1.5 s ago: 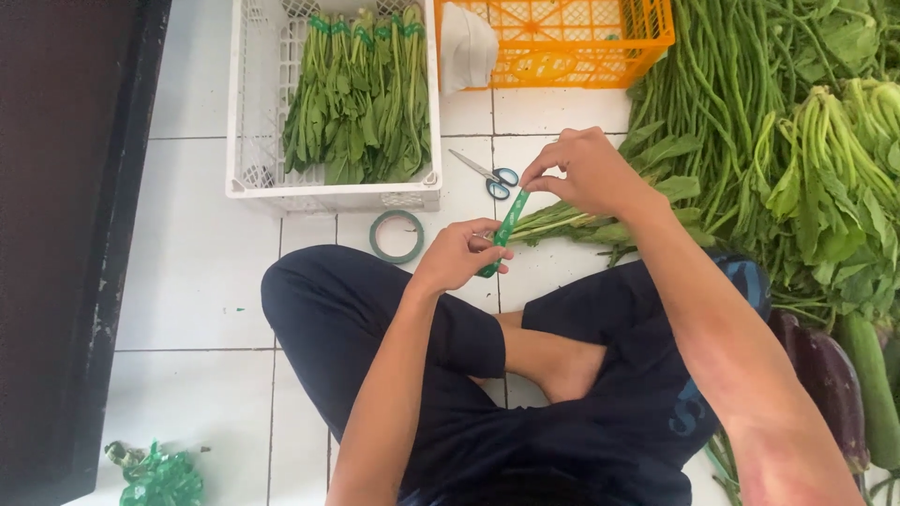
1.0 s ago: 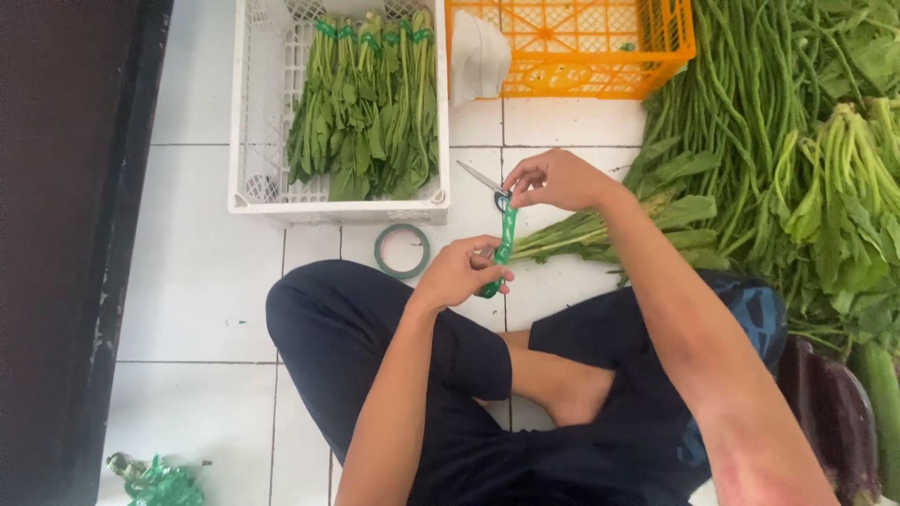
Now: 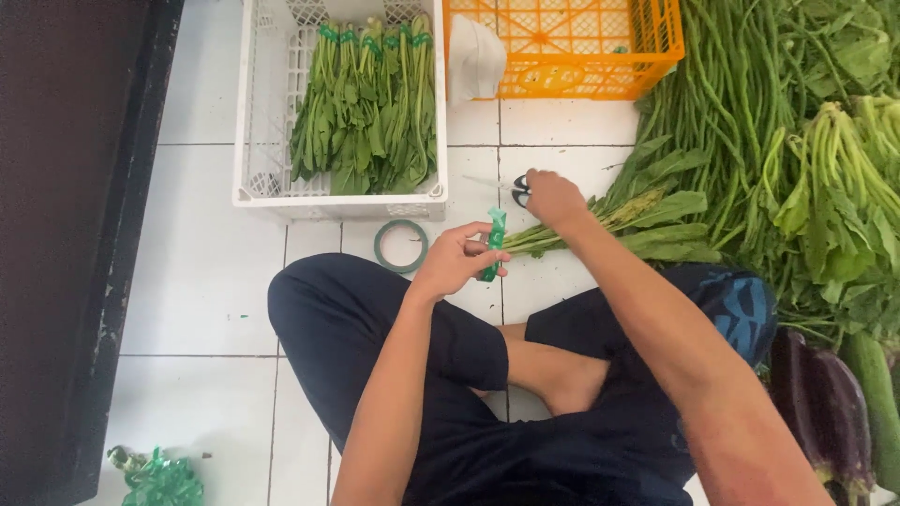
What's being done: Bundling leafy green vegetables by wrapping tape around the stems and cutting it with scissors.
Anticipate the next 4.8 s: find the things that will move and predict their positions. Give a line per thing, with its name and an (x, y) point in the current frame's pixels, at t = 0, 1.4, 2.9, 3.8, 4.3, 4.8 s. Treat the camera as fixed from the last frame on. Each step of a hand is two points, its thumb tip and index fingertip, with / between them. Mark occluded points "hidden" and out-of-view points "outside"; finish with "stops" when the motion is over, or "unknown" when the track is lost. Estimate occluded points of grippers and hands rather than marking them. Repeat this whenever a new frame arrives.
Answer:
blue-handled scissors: (509, 187) (559, 248) (515, 194) (515, 185) stops
left hand: (499, 255)/(506, 233) (495, 260)/(500, 225) (473, 274)/(482, 243) (499, 242)/(498, 236) (495, 243)/(492, 229) (501, 247)/(500, 231)
right hand: (535, 194)/(533, 186) (577, 258)/(567, 247) (535, 205)/(542, 199) (533, 246)/(531, 235) (533, 252)/(525, 243) (515, 264)/(511, 261)

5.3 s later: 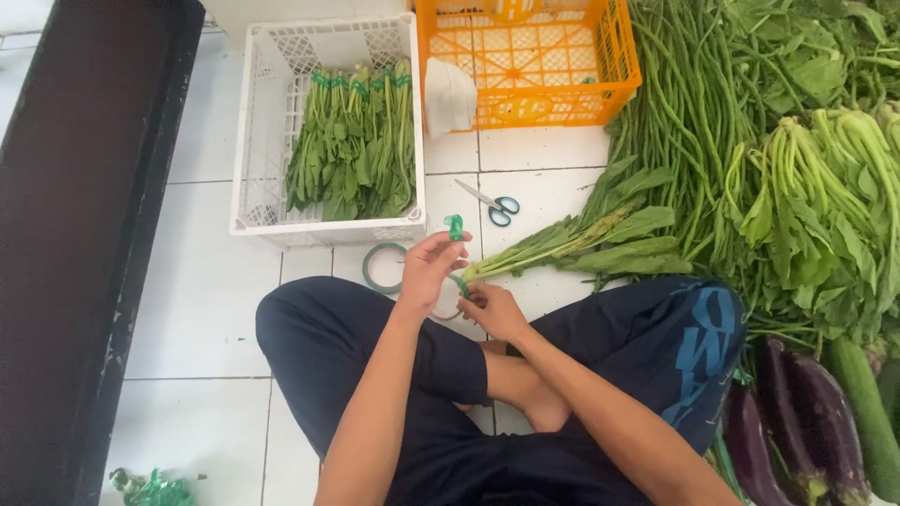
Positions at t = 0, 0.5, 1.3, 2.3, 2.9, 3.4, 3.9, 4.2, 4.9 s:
strip of green tape: (454, 226) (464, 238) (500, 265) (501, 264) (500, 261) (497, 257) (502, 259) (521, 246) (503, 235)
left hand: (460, 246)/(464, 234) (468, 255)/(472, 246) (489, 292)/(493, 274) (488, 283)/(490, 276) (488, 281)/(491, 268) (479, 277)/(478, 271) (483, 276)/(481, 267) (481, 278)/(478, 266) (478, 268)/(474, 250)
right hand: (454, 299)/(466, 294) (456, 319)/(461, 311) (511, 263)/(504, 247) (520, 249)/(513, 248) (511, 253)/(515, 243) (514, 247)/(513, 243) (524, 244)/(521, 242) (538, 235)/(539, 234) (523, 253)/(518, 232)

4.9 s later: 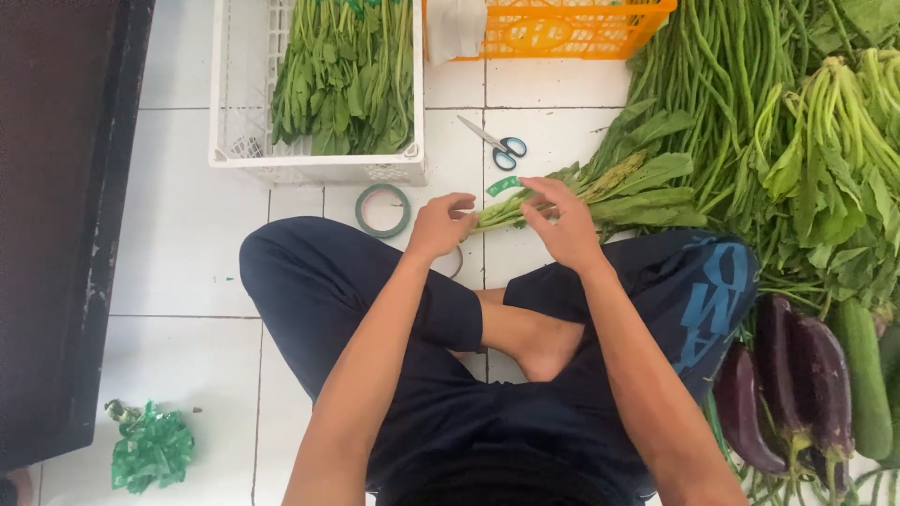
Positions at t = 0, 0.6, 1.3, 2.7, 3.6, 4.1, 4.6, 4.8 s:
strip of green tape: (503, 184) (501, 206) (498, 199) (490, 200) (486, 207) stops
left hand: (474, 220)/(472, 200) (472, 235)/(479, 208) (465, 219)/(469, 199) (465, 208)/(475, 187) (464, 204)/(478, 186) (475, 215)/(480, 189) (480, 212)/(483, 191) (480, 210)/(483, 192)
right hand: (524, 205)/(520, 182) (506, 205)/(502, 189) (506, 198)/(502, 180) (505, 205)/(495, 187) (504, 218)/(490, 196) (498, 222)/(490, 193) stops

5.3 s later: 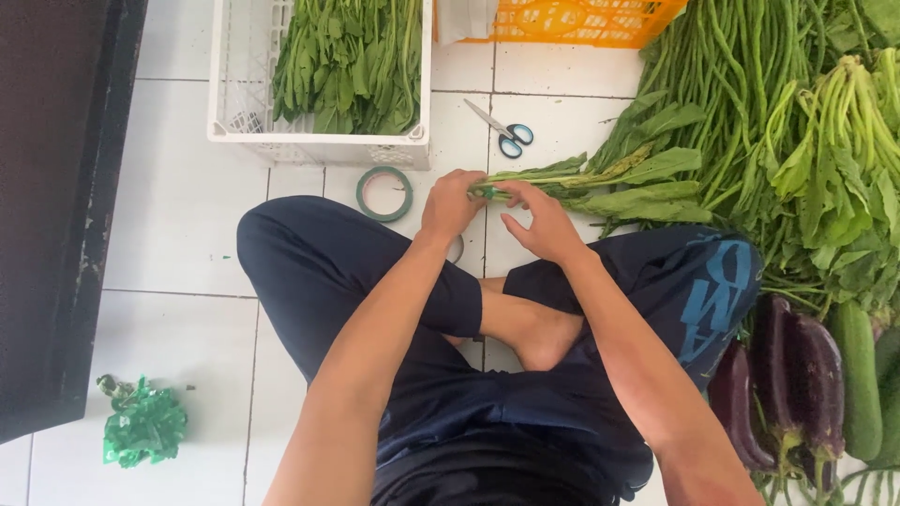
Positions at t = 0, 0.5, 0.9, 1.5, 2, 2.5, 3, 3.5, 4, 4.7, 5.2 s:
left hand: (483, 197)/(486, 179) (481, 201)/(480, 174) (478, 202)/(474, 179) (474, 194)/(470, 187) stops
right hand: (502, 213)/(497, 182) (503, 213)/(495, 183) (508, 209)/(498, 183) (507, 209)/(498, 185) (507, 191)/(504, 180) (504, 188)/(503, 179) (508, 184)/(502, 178) (498, 179)/(494, 178) (497, 179)/(494, 177) (493, 174)/(493, 172) (493, 170)/(493, 184)

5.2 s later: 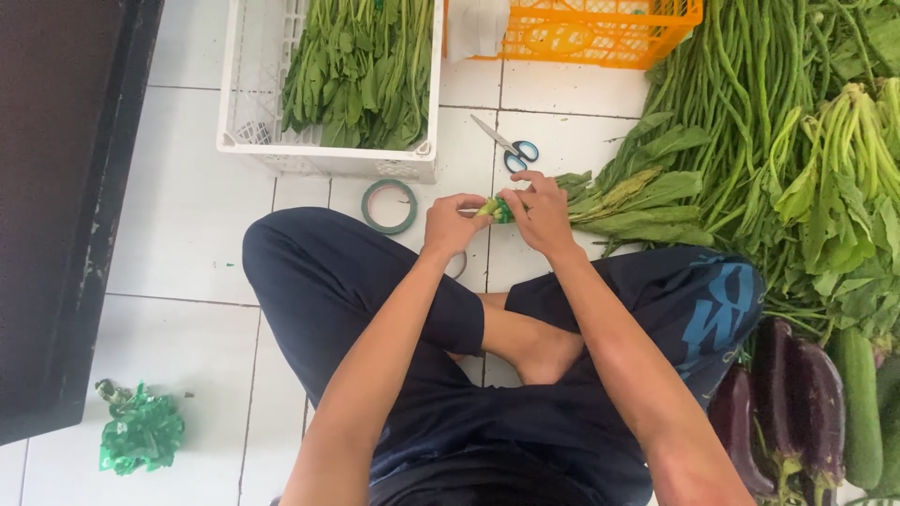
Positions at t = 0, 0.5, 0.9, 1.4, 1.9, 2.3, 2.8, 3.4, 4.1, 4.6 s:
left hand: (488, 221)/(482, 203) (489, 223)/(486, 204) (487, 220)/(485, 202) (488, 220)/(488, 205) (485, 216)/(484, 202) (488, 204)/(482, 194) (499, 211)/(491, 195) (499, 204)/(487, 194) (501, 210)/(492, 195) (494, 204)/(484, 194)
right hand: (504, 188)/(503, 201) (502, 186)/(498, 197) (506, 188)/(507, 195) (501, 196)/(500, 197) (499, 197)/(500, 184) (491, 224)/(496, 188) (495, 227)/(498, 190) (494, 216)/(507, 173) (493, 211)/(505, 185) (493, 207)/(505, 194)

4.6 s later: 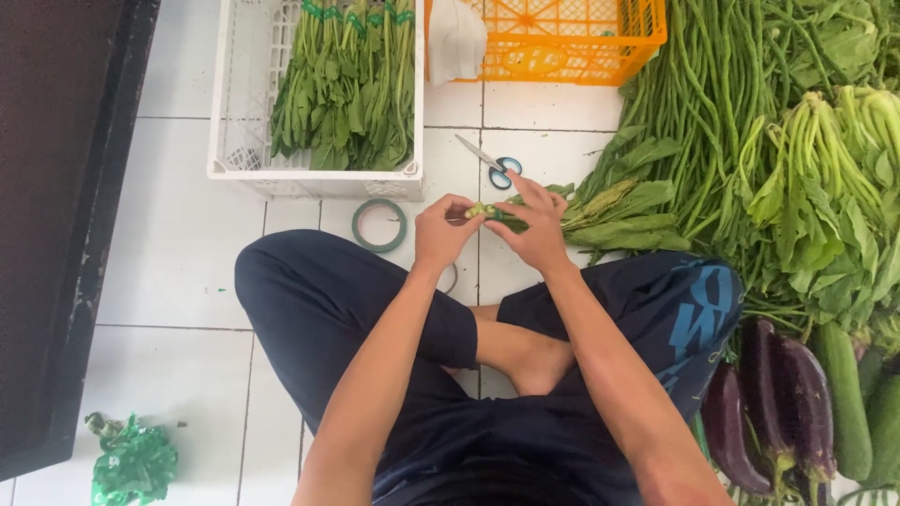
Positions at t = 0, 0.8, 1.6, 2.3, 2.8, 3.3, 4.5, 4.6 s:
bunch of leafy greens: (575, 215) (576, 213) (577, 212) (579, 213) (574, 215) (574, 214) (546, 175) (530, 130)
strip of green tape: (498, 212) (496, 212) (494, 216) (494, 215) (498, 213) (501, 213) (513, 119) (519, 42)
left hand: (484, 217)/(474, 208) (482, 215)/(470, 207) (482, 216)/(472, 209) (483, 216)/(472, 210) (486, 219)/(477, 205) (486, 224)/(481, 210) (395, 104)/(390, 96) (338, 64)/(331, 58)
right hand: (483, 220)/(494, 207) (520, 198)/(507, 174) (521, 207)/(505, 170) (494, 219)/(507, 179) (487, 228)/(491, 198) (494, 223)/(491, 197) (521, 179)/(531, 151) (512, 135)/(521, 114)

